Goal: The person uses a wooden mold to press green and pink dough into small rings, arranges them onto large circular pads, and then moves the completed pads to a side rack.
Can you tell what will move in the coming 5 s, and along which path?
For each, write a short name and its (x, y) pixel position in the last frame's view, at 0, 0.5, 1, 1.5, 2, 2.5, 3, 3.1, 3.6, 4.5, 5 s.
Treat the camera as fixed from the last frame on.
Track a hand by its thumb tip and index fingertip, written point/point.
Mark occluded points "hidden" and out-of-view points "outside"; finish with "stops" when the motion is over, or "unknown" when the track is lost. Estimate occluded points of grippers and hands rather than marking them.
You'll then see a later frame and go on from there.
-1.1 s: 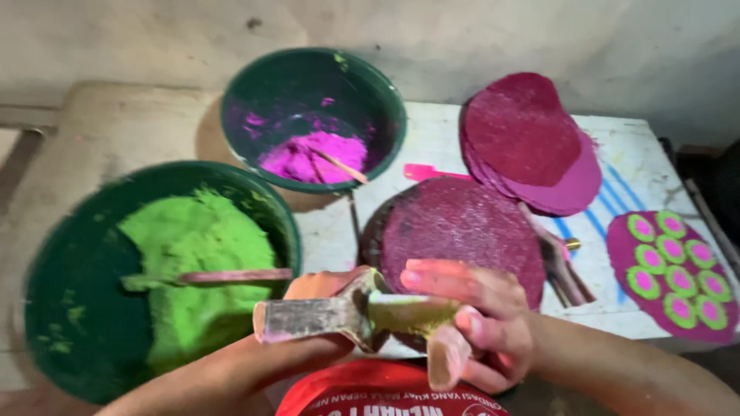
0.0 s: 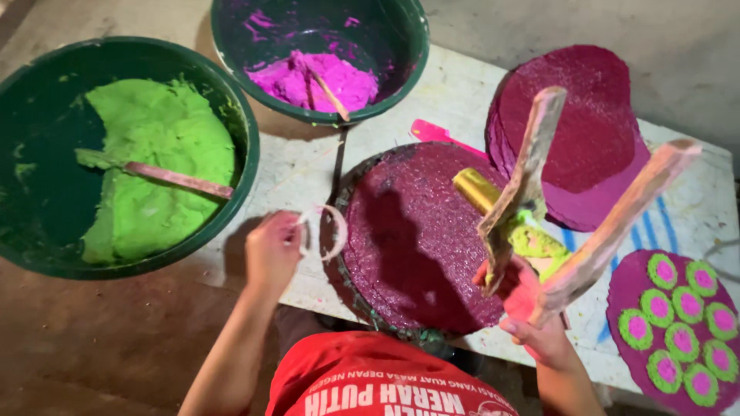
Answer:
wooden dough press with brass cylinder: (534, 231) (414, 248) (425, 212) (397, 204) (408, 204) (385, 208) (524, 238) (547, 251) (546, 262) (417, 176) (413, 166)
small white ring mold: (323, 232) (378, 231) (378, 231) (378, 231) (378, 231) (378, 231) (379, 230) (381, 233) (403, 195) (400, 205) (400, 205)
left hand: (300, 227)/(298, 223) (336, 175)/(385, 162) (339, 168)/(357, 147) (311, 145)/(328, 145) (334, 143)/(349, 146) (314, 139)/(333, 142) (382, 258)/(378, 193) (382, 259)/(381, 195) (404, 216)/(410, 157) (351, 114)/(363, 122) (354, 96)/(363, 109)
right hand: (505, 325)/(492, 255) (493, 301)/(436, 299) (500, 242)/(472, 269) (443, 225)/(438, 261) (449, 223)/(459, 262) (431, 234)/(436, 266) (578, 292)/(498, 278) (595, 310)/(505, 285) (580, 321)/(505, 289) (451, 189)/(455, 230) (443, 186)/(446, 215)

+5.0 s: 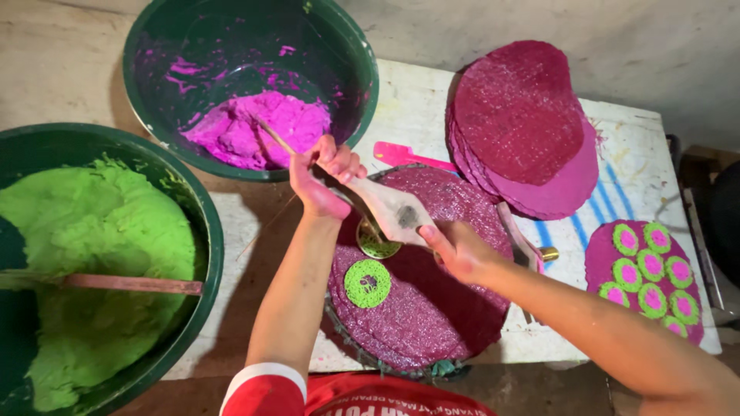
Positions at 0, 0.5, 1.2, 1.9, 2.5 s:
wooden dough press with brass cylinder: (388, 213) (417, 205) (555, 273) (585, 308) (589, 314)
small white ring mold: (378, 236) (378, 236) (378, 236) (396, 302) (384, 245)
round turntable topped with a maroon pad: (419, 266) (419, 266) (429, 274) (468, 288) (468, 288)
left hand: (310, 150)/(322, 162) (341, 148)/(368, 152) (338, 292)/(325, 267) (401, 340)/(403, 262) (379, 256)/(358, 201)
right hand: (425, 228)/(430, 250) (456, 221)/(462, 241) (589, 341)/(522, 316) (611, 373)/(545, 336) (613, 379)/(551, 331)

